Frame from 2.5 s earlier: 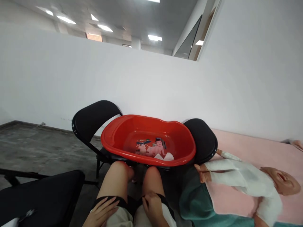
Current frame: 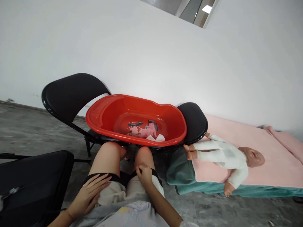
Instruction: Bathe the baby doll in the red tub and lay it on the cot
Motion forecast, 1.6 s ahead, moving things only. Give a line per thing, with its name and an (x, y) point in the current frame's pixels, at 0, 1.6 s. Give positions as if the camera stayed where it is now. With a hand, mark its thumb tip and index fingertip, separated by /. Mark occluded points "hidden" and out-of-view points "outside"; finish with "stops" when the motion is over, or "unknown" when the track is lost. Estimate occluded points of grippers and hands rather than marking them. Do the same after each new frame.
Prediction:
left hand: (98, 192)/(111, 184) (143, 174)/(146, 175)
right hand: (138, 167)/(137, 172) (168, 164)/(162, 170)

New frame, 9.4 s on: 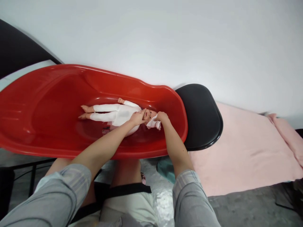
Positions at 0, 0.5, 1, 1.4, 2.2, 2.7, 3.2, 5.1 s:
small white washcloth: hidden hidden (153, 133) (142, 137) (140, 117) (138, 103) (141, 107) hidden

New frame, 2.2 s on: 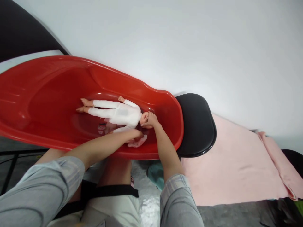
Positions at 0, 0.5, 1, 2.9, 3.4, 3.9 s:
small white washcloth: (138, 118) (138, 104) (141, 109) hidden hidden (133, 122)

